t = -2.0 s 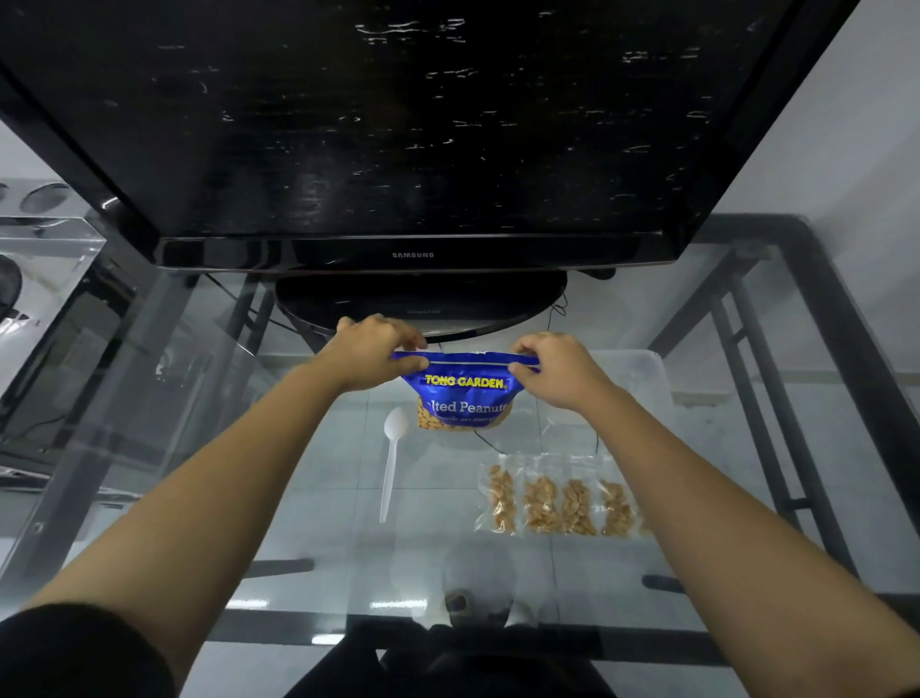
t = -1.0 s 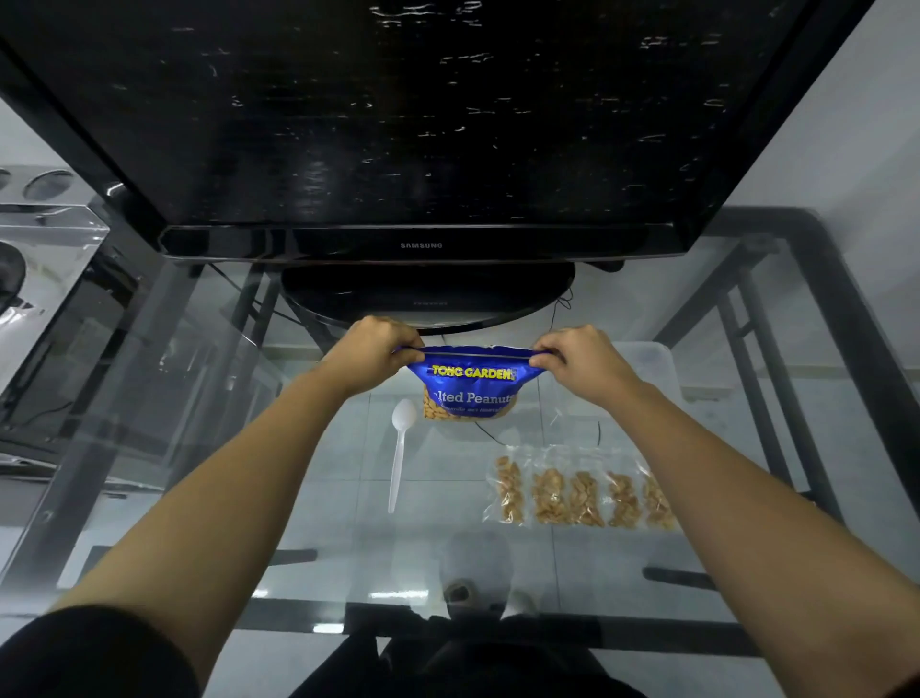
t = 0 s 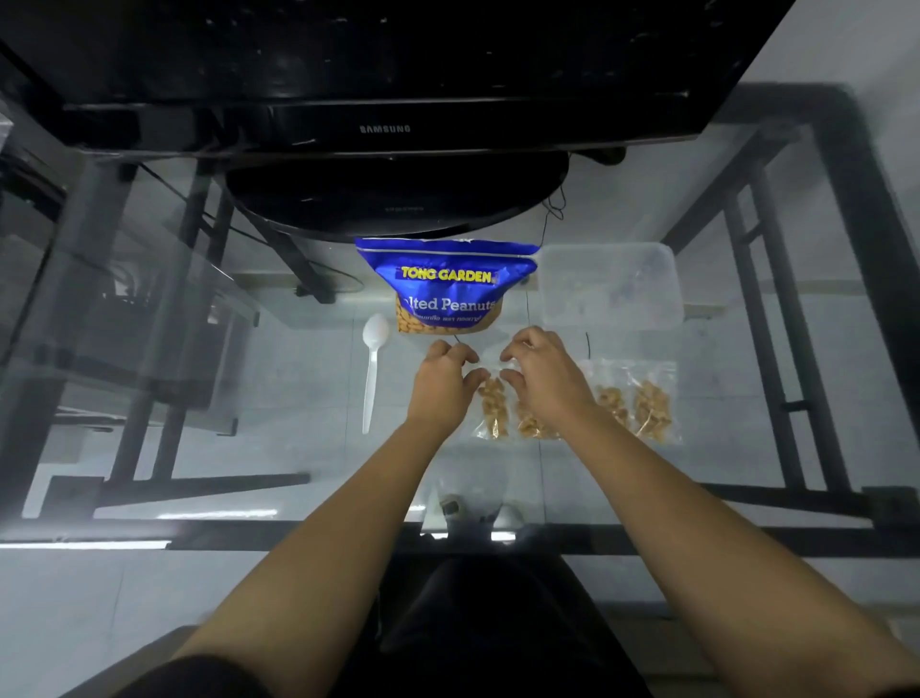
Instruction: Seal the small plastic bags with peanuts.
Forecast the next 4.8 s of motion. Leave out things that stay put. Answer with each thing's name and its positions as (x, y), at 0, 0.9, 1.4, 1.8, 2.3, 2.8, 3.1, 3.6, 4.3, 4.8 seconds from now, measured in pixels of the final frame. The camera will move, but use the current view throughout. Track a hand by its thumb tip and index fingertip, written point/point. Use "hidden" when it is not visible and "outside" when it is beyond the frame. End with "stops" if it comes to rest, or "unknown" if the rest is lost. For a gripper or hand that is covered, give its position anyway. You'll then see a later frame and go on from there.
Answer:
small clear bag of peanuts: (493, 404) (496, 373) (507, 380) (495, 394) (460, 420) (465, 420) (469, 420) stops
small clear bag of peanuts: (529, 420) (529, 420) (529, 420) (529, 420) (533, 408) (529, 412) (521, 407) (536, 403) (548, 404) (497, 412)
left hand: (482, 369)/(470, 356) (489, 347)/(492, 344) (472, 345)/(458, 351) (475, 390)/(479, 383) (452, 397)/(435, 380) (477, 411)/(464, 380) (509, 388)/(512, 374) (526, 351)/(527, 349) (512, 354)/(499, 364) (486, 397)/(481, 402)
right hand: (504, 367)/(505, 349) (510, 345)/(507, 341) (515, 341)/(513, 344) (514, 345)/(510, 348) (533, 374)/(529, 342) (532, 378)/(520, 360) (532, 368)/(535, 342) (540, 353)/(538, 351) (549, 348)/(546, 355) (582, 388)/(592, 366)

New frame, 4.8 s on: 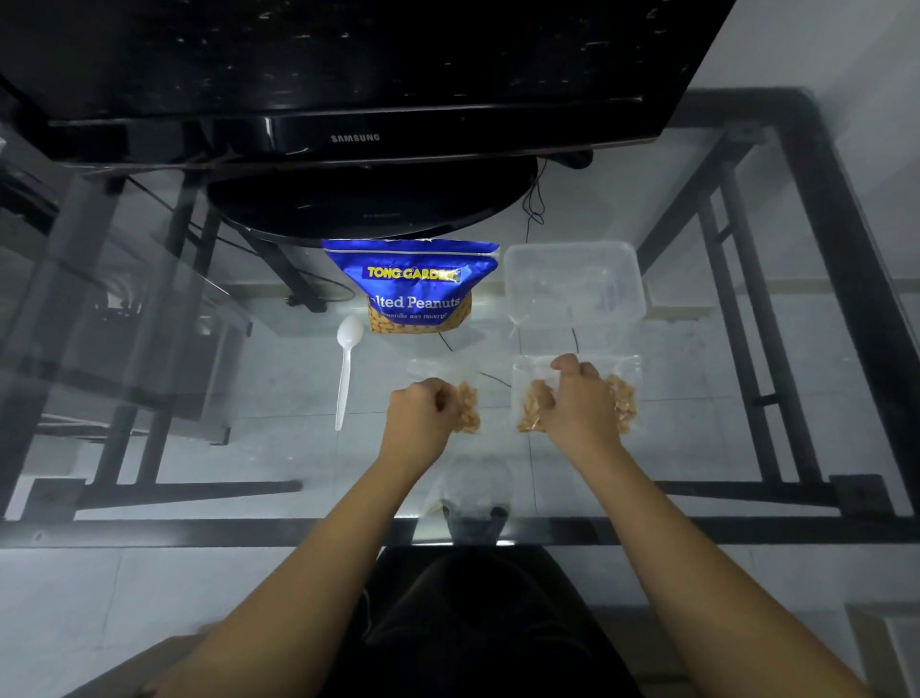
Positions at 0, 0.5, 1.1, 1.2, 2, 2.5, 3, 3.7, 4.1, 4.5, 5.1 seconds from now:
small clear bag of peanuts: (535, 403) (520, 405) (513, 400) (514, 400) (535, 399) (501, 409) (506, 412) stops
small clear bag of peanuts: hidden hidden hidden hidden hidden (571, 402) (565, 404) (539, 409) (542, 407) (548, 406) (536, 406)
left hand: (453, 393)/(450, 398) (455, 376)/(436, 373) (500, 354)/(502, 351) (510, 352)/(509, 354) (504, 353)/(497, 360) (491, 395)/(485, 403) (494, 389)/(484, 384) (537, 366)/(538, 363) (545, 362)/(541, 368) (538, 367)/(532, 372) (543, 408)/(538, 412)
right hand: (547, 382)/(558, 361) (525, 398)/(526, 378) (535, 352)/(531, 350) (533, 350)/(528, 349) (550, 350)/(545, 354) (581, 382)/(578, 371) (560, 396)/(558, 384) (562, 362)/(556, 363) (567, 362)/(558, 366) (583, 365)/(575, 369) (595, 366)/(593, 353)

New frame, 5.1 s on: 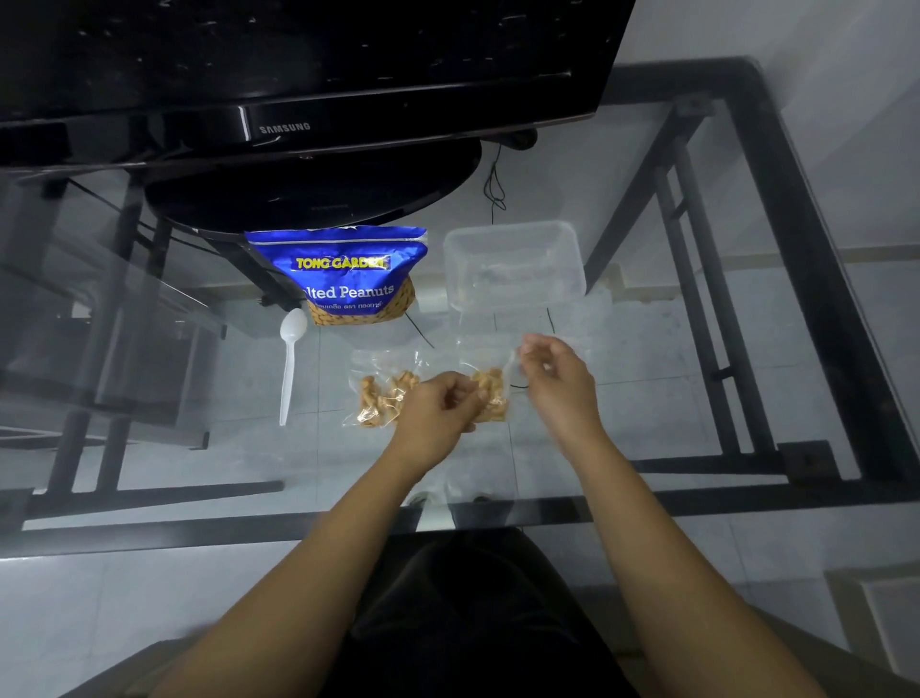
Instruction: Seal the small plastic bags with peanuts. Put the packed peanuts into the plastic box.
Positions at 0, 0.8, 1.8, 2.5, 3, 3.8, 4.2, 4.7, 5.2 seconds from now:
small clear bag of peanuts: (487, 391) (486, 402) (477, 407) stops
small clear bag of peanuts: hidden (542, 384) (536, 396) (525, 385) (518, 393) stops
clear plastic box lid: (513, 263) (513, 263) (513, 263) (513, 263) (513, 263) (514, 263) (523, 243) (637, 234) (639, 292)
left hand: (481, 391)/(478, 396) (487, 353)/(472, 340) (527, 350)/(522, 356) (525, 394)/(516, 391) (520, 389)/(492, 396) (464, 292)/(438, 285) (453, 282)/(442, 278) (458, 276)/(431, 256) (449, 293)/(439, 272)
right hand: (530, 346)/(530, 334) (541, 377)/(543, 354) (549, 348)/(541, 351) (554, 341)/(546, 345) (542, 348)/(551, 342) (560, 298)/(588, 275) (582, 281)/(616, 253) (642, 287)/(709, 242) (630, 339)/(697, 315)

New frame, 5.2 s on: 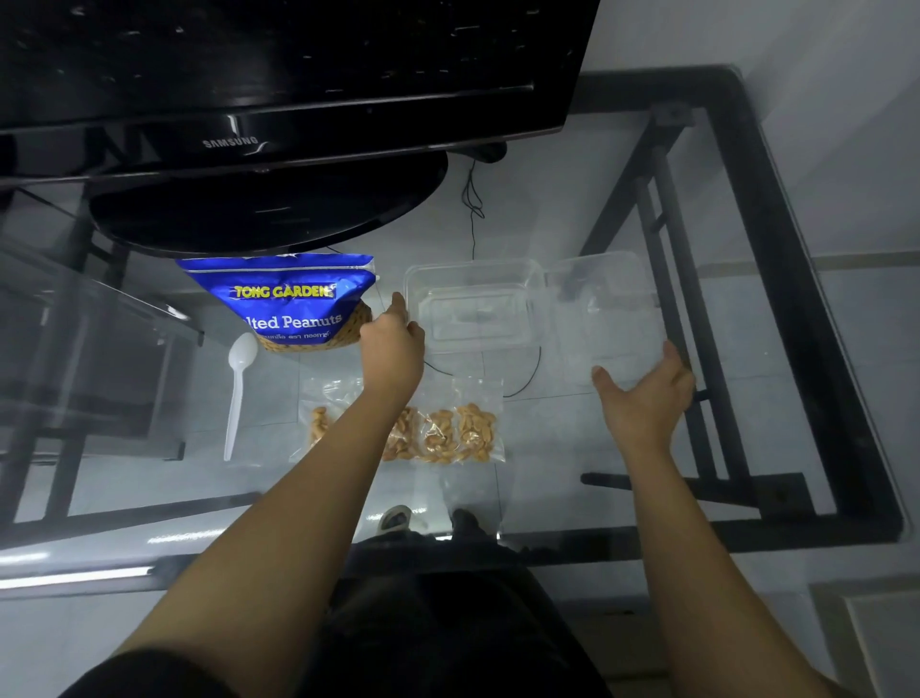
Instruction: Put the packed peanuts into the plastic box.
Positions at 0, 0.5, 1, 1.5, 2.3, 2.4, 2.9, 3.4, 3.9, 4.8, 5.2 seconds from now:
small clear bag of peanuts: (318, 423) (318, 423) (318, 423) (318, 423) (318, 423) (318, 423) (318, 423) (324, 430) (414, 444) hidden hidden
small clear bag of peanuts: (353, 427) (353, 427) (353, 427) (353, 427) hidden hidden hidden (353, 426) (446, 436) hidden hidden
small clear bag of peanuts: (401, 432) (401, 432) (412, 432) (430, 428) (448, 296) (451, 298) (441, 324) (441, 324) (441, 324) hidden hidden
small clear bag of peanuts: (438, 432) (438, 432) (449, 433) (467, 430) (482, 301) (483, 303) (465, 323) (465, 323) (465, 323) hidden hidden
small clear bag of peanuts: (476, 429) (476, 429) (476, 428) (497, 425) (507, 296) (507, 298) (503, 312) (500, 324) (500, 324) hidden hidden
left hand: (405, 319)/(396, 296) (398, 386)/(379, 360) (430, 420)/(387, 388) (450, 432)/(399, 399) (462, 292)/(457, 288) (463, 295)/(457, 300) (409, 318)/(399, 307) (307, 443)/(297, 414) (404, 449)/(416, 411) (425, 328)/(421, 298) (412, 329)/(408, 298)
right hand: (597, 368)/(667, 343) (483, 430)/(496, 398) (474, 444)/(475, 411) (498, 437)/(496, 402) (508, 297)/(508, 262) (506, 308)/(505, 276) (480, 318)/(476, 288) (341, 452)/(349, 416) (449, 451)/(443, 425) (536, 318)/(558, 278) (556, 379)/(629, 334)

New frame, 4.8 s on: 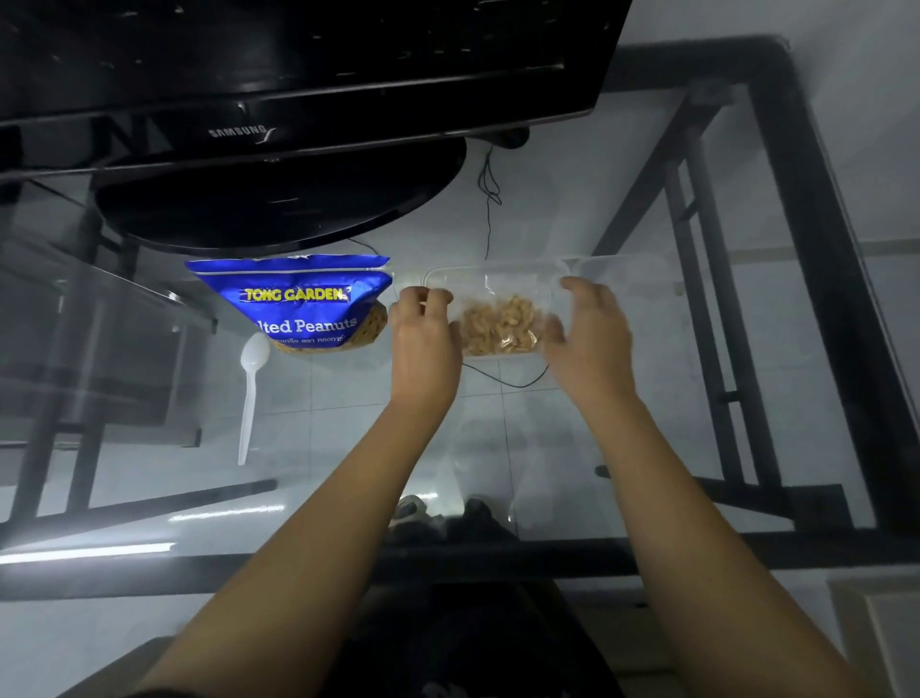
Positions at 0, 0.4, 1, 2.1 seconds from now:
clear plastic box lid: (644, 317) (630, 322) (556, 296) (496, 310)
left hand: (444, 330)/(440, 298) (430, 331)/(425, 298) (422, 293)/(426, 281) (416, 322)/(413, 296)
right hand: (562, 320)/(586, 278) (581, 383)/(659, 336) (636, 263)/(641, 257) (567, 279)/(576, 260)

